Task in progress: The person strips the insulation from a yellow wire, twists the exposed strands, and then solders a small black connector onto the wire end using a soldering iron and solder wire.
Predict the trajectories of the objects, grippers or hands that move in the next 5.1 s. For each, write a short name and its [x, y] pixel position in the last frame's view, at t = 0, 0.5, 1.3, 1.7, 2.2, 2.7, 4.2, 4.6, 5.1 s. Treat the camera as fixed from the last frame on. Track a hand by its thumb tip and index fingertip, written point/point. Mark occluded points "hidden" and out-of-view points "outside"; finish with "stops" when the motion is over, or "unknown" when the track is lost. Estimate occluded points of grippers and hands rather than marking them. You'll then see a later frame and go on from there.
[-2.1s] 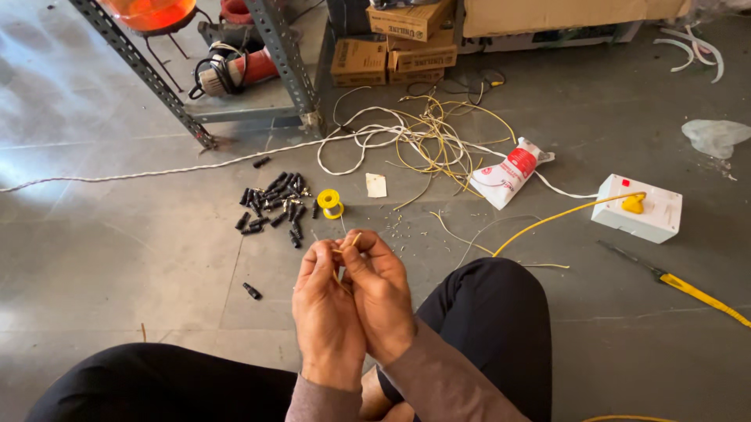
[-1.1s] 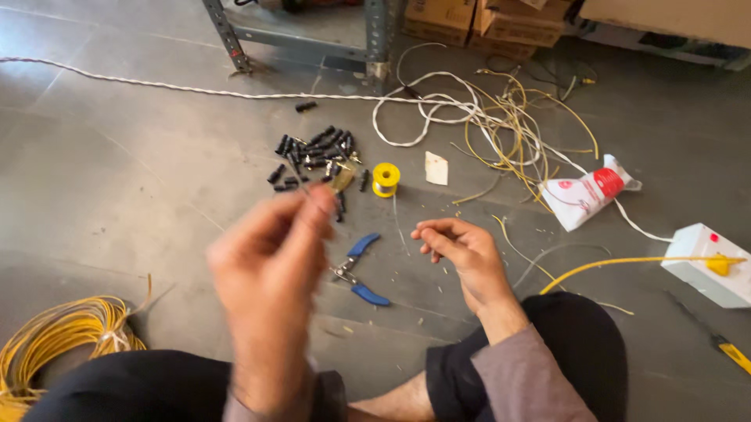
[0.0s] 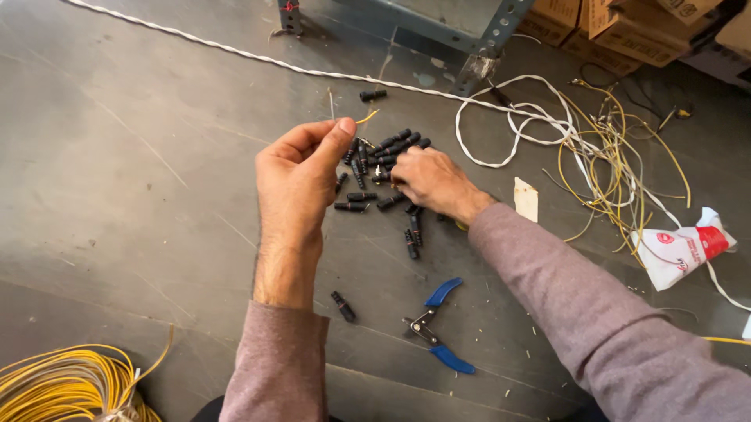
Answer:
short yellow and grey wire: [357, 122] [499, 193] [542, 244] [541, 247] [499, 249] [498, 246] [476, 238] [515, 269] [512, 275]
small metal audio jack plug: hidden [505, 261] [557, 263] [559, 263] [562, 260] [555, 258] [532, 271] [548, 279] [543, 283]
left hand: [346, 125]/[348, 128] [485, 195]/[487, 196] [533, 255]/[531, 246] [532, 256]/[529, 251] [529, 259]/[519, 258] [531, 258]/[520, 257] [508, 244]/[502, 246] [541, 282]/[534, 284] [538, 284]/[525, 288]
right hand: [400, 189]/[398, 182] [512, 267]/[498, 250] [574, 268]/[563, 256] [579, 266]/[567, 254] [585, 264]/[570, 250] [570, 263]/[563, 254] [550, 277]/[537, 261] [572, 282]/[558, 270] [568, 285]/[561, 277]

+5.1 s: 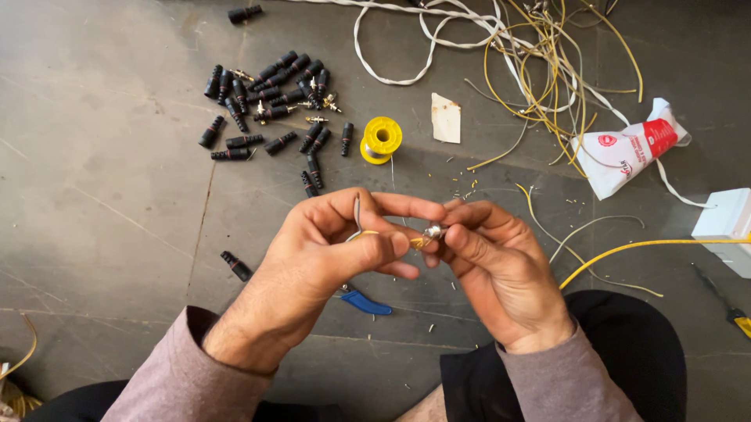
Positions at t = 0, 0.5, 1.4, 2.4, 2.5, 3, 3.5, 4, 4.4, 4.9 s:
short yellow and grey wire: [361, 233] [363, 223] [364, 221] [304, 214] [336, 239] [324, 230] [315, 225] [329, 235] [298, 173] [263, 177]
small metal audio jack plug: [432, 233] [429, 226] [428, 219] [359, 211] [336, 193] [318, 169] [308, 159] [366, 147] [371, 159] [324, 165]
yellow soldering iron: [743, 321] [743, 321] [743, 321] [743, 321] [743, 321] outside outside hidden hidden [522, 229]
left hand: [396, 240]/[376, 247] [394, 228]/[380, 232] [397, 223]/[385, 228] [343, 205]/[363, 190] [339, 195]/[355, 184] [336, 181]/[343, 177] [323, 170]/[328, 172] [335, 147]/[347, 156] [334, 161]/[329, 175] [295, 168]/[280, 175]
right hand: [459, 232]/[452, 223] [455, 224]/[452, 210] [458, 218]/[452, 203] outside outside outside/[750, 333] outside outside outside [573, 203]/[559, 202]

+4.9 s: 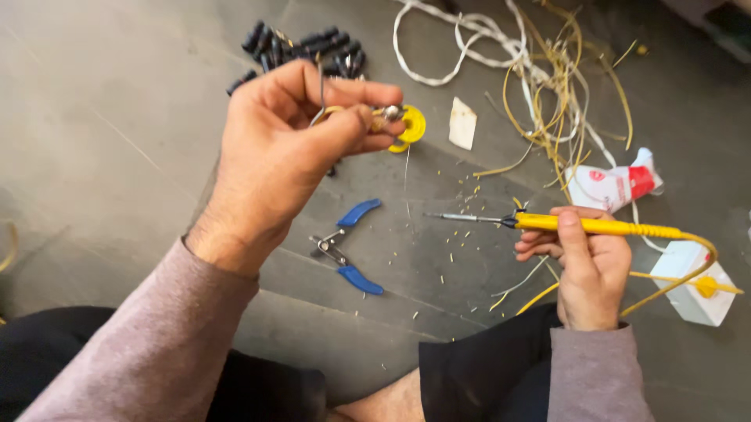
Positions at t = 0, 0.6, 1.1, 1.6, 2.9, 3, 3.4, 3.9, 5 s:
short yellow and grey wire: [326, 111] [333, 113] [331, 116] [330, 119] [374, 146] [377, 149] [379, 150] stops
small metal audio jack plug: [391, 114] [384, 118] [381, 120] [381, 123] [417, 144] [421, 147] [423, 145] [426, 148] [429, 147]
yellow soldering iron: [537, 222] [463, 195] [454, 193] [455, 192] [618, 197] [615, 191] [577, 177] [567, 181] [567, 179]
left hand: [359, 111]/[346, 113] [359, 114]/[368, 105] [359, 116]/[369, 102] [361, 116]/[372, 103] [396, 147]/[394, 146] [398, 148]/[394, 147] [404, 148]/[395, 148] [408, 152]/[400, 151] [407, 151]/[402, 150]
right hand: [574, 212]/[558, 211] [515, 205]/[517, 206] [515, 203]/[516, 209] [515, 202]/[518, 204] [665, 260]/[631, 251] [658, 271]/[630, 261] [630, 274]/[608, 264] [621, 270]/[611, 259] [623, 273]/[603, 266]

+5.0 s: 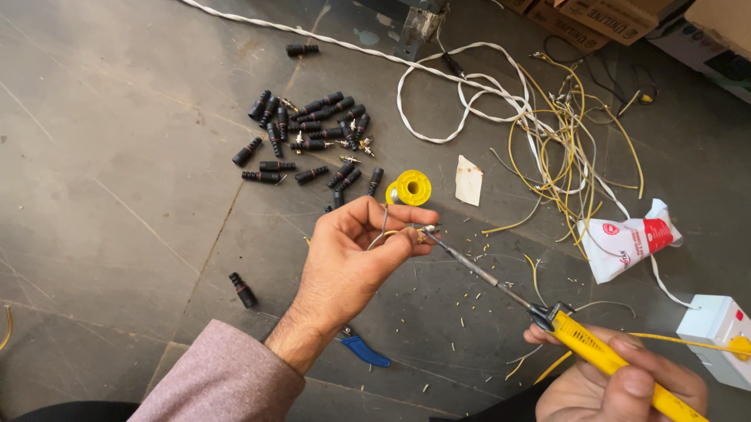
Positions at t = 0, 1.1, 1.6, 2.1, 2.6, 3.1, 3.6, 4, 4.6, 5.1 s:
small metal audio jack plug: [429, 230] [432, 232] [430, 230] [430, 229] [429, 230] [429, 230] [430, 230] [428, 229] [430, 229] [445, 239]
yellow soldering iron: [570, 332] [573, 333] [571, 334] [571, 333] [570, 334] [569, 335] [570, 335] [568, 334] [669, 360] [648, 295]
left hand: [407, 232]/[401, 233] [411, 233]/[407, 234] [409, 232]/[403, 234] [411, 230]/[402, 234] [409, 230]/[400, 234] [411, 232]/[404, 235] [410, 231]/[402, 236] [408, 229]/[402, 234] [410, 230]/[400, 234] [423, 241]/[420, 242]
right hand: [646, 373]/[624, 356] [652, 376]/[624, 359] [648, 383]/[624, 364] [648, 387]/[625, 365] [648, 387]/[623, 365] [647, 387]/[623, 366] [646, 386]/[628, 365] [645, 387]/[626, 366] [721, 367]/[691, 337] [700, 346]/[682, 318]

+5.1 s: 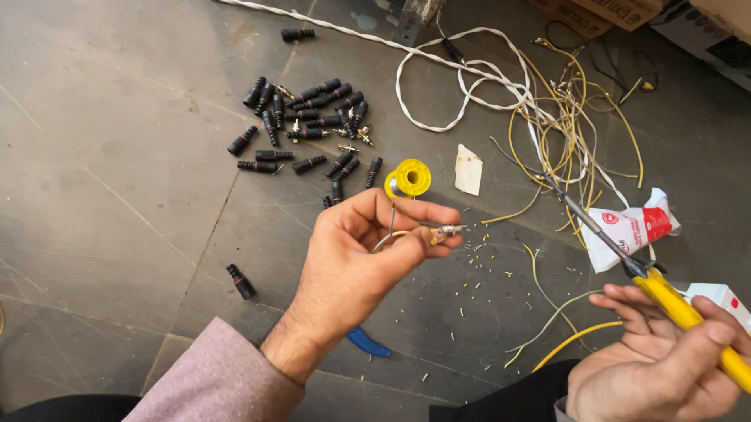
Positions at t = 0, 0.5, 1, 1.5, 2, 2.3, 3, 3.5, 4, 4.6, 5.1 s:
short yellow and grey wire: [391, 236] [394, 247] [387, 267] [371, 206] [399, 225] [404, 224] [432, 238] [426, 236] [407, 248] [329, 222] [334, 230]
small metal audio jack plug: [448, 231] [465, 242] [469, 266] [413, 208] [450, 239] [454, 243] [461, 240] [454, 241] [431, 252] [428, 272] [413, 278]
yellow soldering iron: [655, 286] [633, 271] [608, 277] [545, 223] [487, 211] [483, 211] [495, 211] [485, 214] [459, 229] [458, 255] [483, 284]
left hand: [425, 234]/[422, 235] [429, 248]/[411, 249] [429, 265]/[403, 267] [397, 205]/[393, 209] [420, 237]/[417, 233] [423, 236]/[422, 227] [426, 250]/[418, 244] [422, 249]/[410, 237] [398, 269]/[389, 257] [395, 276]/[396, 274] [386, 285]/[387, 287]
right hand: [709, 338]/[689, 309] [683, 311]/[663, 291] [652, 286]/[609, 271] [537, 249]/[545, 227] [452, 255]/[479, 230] [452, 254]/[476, 234] [459, 250]/[484, 232] [448, 251]/[471, 235] [426, 258]/[442, 247] [427, 277]/[437, 270] [441, 303]/[460, 292]

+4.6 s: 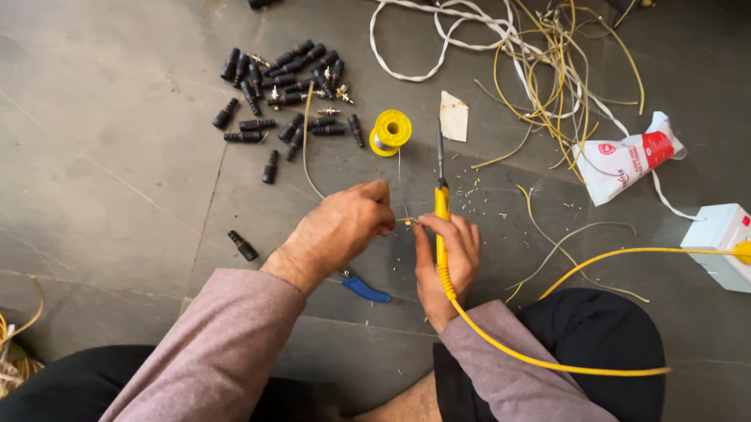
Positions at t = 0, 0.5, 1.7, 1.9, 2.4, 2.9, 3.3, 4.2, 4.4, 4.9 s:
short yellow and grey wire: [312, 183] [323, 193] [321, 199] [318, 198] [321, 199] [324, 202] [322, 200] [335, 194] stops
small metal audio jack plug: [414, 222] [406, 233] [403, 238] [404, 238] [404, 237] [406, 235] [405, 235] [408, 243] stops
yellow soldering iron: [441, 202] [470, 228] [432, 212] [433, 212] [435, 211] [432, 210] [441, 208] [523, 199] [471, 207] [433, 212]
left hand: [382, 229]/[383, 228] [380, 243]/[381, 244] stops
right hand: [414, 227]/[420, 218] [432, 252]/[447, 238] [408, 245]/[411, 225] [408, 244]/[413, 223] [409, 244]/[414, 222] [408, 244]/[411, 222] [416, 241]/[422, 220] [505, 229]/[524, 204] [444, 244]/[464, 213] [416, 246]/[420, 223]

